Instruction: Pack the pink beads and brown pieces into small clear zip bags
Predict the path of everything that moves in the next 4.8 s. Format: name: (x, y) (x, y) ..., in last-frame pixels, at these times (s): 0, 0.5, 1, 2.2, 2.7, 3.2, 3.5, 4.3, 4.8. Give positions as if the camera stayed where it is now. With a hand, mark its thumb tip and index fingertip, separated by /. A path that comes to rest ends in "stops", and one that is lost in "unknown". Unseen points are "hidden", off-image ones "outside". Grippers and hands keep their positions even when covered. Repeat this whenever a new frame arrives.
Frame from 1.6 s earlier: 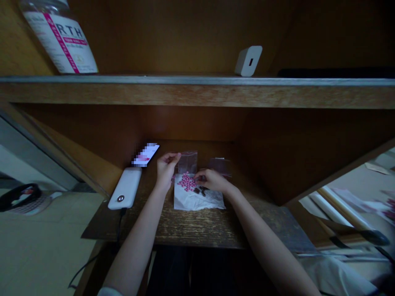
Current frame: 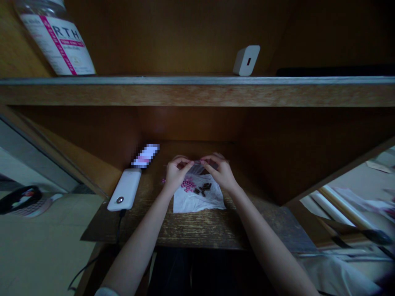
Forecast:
clear zip bag with pink beads: (195, 168) (182, 162) (180, 159) (194, 167) (184, 162) (179, 159) (181, 160) (196, 168) (191, 164)
left hand: (194, 162)/(192, 165) (177, 153)/(175, 156) (173, 152)/(172, 156) (192, 160)/(191, 162) (178, 153)/(177, 156) (171, 151)/(171, 154) (174, 152)/(173, 155) (192, 161)/(191, 163) (185, 156)/(183, 158)
right hand: (202, 162)/(200, 162) (200, 168)/(199, 168) (194, 180)/(191, 180) (202, 163)/(200, 162) (202, 172)/(200, 172) (199, 193)/(197, 194) (197, 189)/(198, 189) (207, 163)/(204, 161) (206, 162)/(203, 155)

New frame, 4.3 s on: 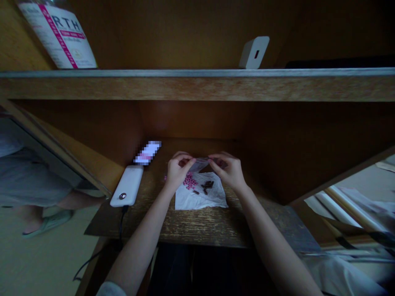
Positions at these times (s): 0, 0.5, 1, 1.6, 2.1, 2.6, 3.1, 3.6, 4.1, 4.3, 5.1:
clear zip bag with pink beads: (199, 165) (194, 162) (197, 164) (196, 164) (195, 165) (196, 166) (173, 167) (172, 172) (170, 176) (170, 174) (164, 181)
left hand: (195, 158)/(194, 161) (188, 154)/(186, 156) (191, 155)/(188, 157) (190, 157)/(183, 154) (197, 162)/(186, 156) (198, 162)/(188, 153) (171, 158)/(166, 153) (180, 171)/(179, 164) (183, 166)/(174, 161) (184, 164)/(175, 161) (184, 162)/(177, 169)
right hand: (210, 161)/(207, 158) (209, 159)/(206, 152) (205, 159)/(203, 161) (205, 159)/(204, 162) (200, 163)/(199, 166) (201, 163)/(198, 169) (185, 208)/(182, 190) (184, 198)/(181, 183) stops

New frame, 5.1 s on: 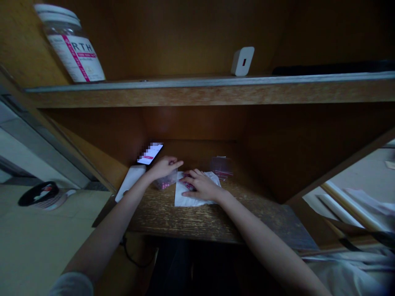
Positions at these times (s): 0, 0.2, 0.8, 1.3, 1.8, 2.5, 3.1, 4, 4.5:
clear zip bag with pink beads: (165, 179) (171, 188) (171, 186) (170, 188) (169, 190) (169, 190) (170, 183) (164, 187) (164, 187)
small clear zip bag: (220, 166) (220, 166) (220, 166) (220, 166) (220, 166) (219, 165) (217, 165) (220, 157) (204, 163)
left hand: (183, 161)/(176, 168) (188, 169)/(183, 177) (164, 165)/(167, 163) (158, 182)/(163, 177) (164, 178)/(168, 174) (164, 190)/(164, 190) (184, 202)/(186, 201) (186, 159)/(187, 160) (199, 159)/(198, 163)
right hand: (183, 196)/(181, 182) (183, 196)/(181, 181) (185, 188)/(181, 180) (184, 186)/(181, 182) (201, 168)/(201, 169) (218, 172)/(217, 165) (222, 163)/(221, 166) (221, 150)/(219, 156) (205, 156)/(204, 161)

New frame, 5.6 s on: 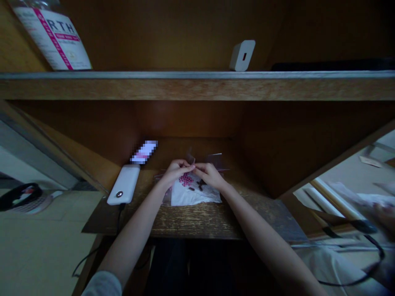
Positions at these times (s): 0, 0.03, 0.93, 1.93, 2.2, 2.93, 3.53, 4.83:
small clear zip bag: (191, 160) (191, 160) (186, 158) (195, 168) (194, 169) (197, 162) (196, 167) (174, 152)
left hand: (196, 167)/(191, 170) (196, 167)/(190, 170) (190, 163)/(187, 168) (193, 167)/(192, 170) (189, 166)/(189, 168) (192, 167)/(195, 160) (194, 162)/(201, 158) (182, 155)/(175, 143)
right hand: (192, 169)/(191, 174) (192, 168)/(191, 174) (195, 166)/(195, 166) (198, 167)/(198, 169) (196, 167)/(197, 170) (198, 164)/(196, 166) (196, 166)/(195, 170) (196, 170)/(193, 171)

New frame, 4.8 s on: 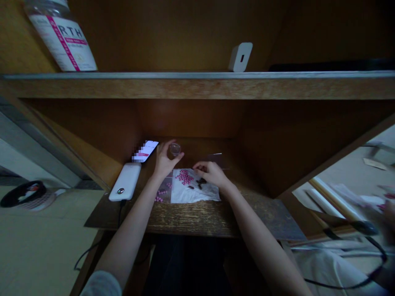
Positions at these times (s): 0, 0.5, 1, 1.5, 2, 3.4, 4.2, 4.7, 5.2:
small clear zip bag: (175, 150) (169, 153) (186, 164) (177, 154) (179, 159) (186, 165) (181, 159) stops
left hand: (182, 153)/(176, 142) (178, 154)/(171, 144) (191, 168)/(190, 153) (184, 158)/(179, 146) (182, 156)/(183, 148) (189, 168)/(191, 152) (185, 163)/(184, 147) stops
right hand: (196, 169)/(193, 170) (194, 181)/(193, 180) (195, 164)/(194, 164) (195, 168)/(192, 167) (194, 176)/(190, 176) (191, 165)/(189, 164) (191, 178)/(190, 178) (192, 179)/(190, 179) (194, 172)/(192, 174)

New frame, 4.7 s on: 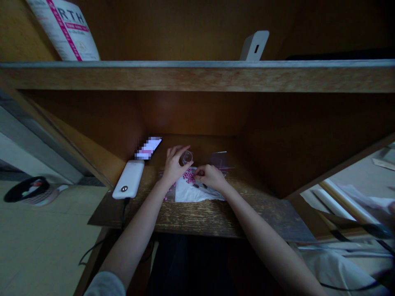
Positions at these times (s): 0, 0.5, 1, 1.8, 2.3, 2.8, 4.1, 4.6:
small clear zip bag: (186, 157) (186, 158) (192, 163) (183, 155) (190, 160) (196, 170) (196, 181) (194, 179)
left hand: (190, 161)/(190, 146) (190, 162)/(190, 147) (195, 166)/(198, 151) (185, 152)/(183, 147) (188, 154)/(191, 153) (198, 160)/(200, 161) (196, 179)/(193, 175) (197, 174)/(194, 171)
right hand: (196, 178)/(195, 178) (199, 171)/(197, 172) (199, 162)/(198, 164) (199, 177)/(197, 175) (203, 166)/(200, 166) (203, 158)/(200, 158) (198, 168)/(196, 169) (197, 169)/(194, 169)

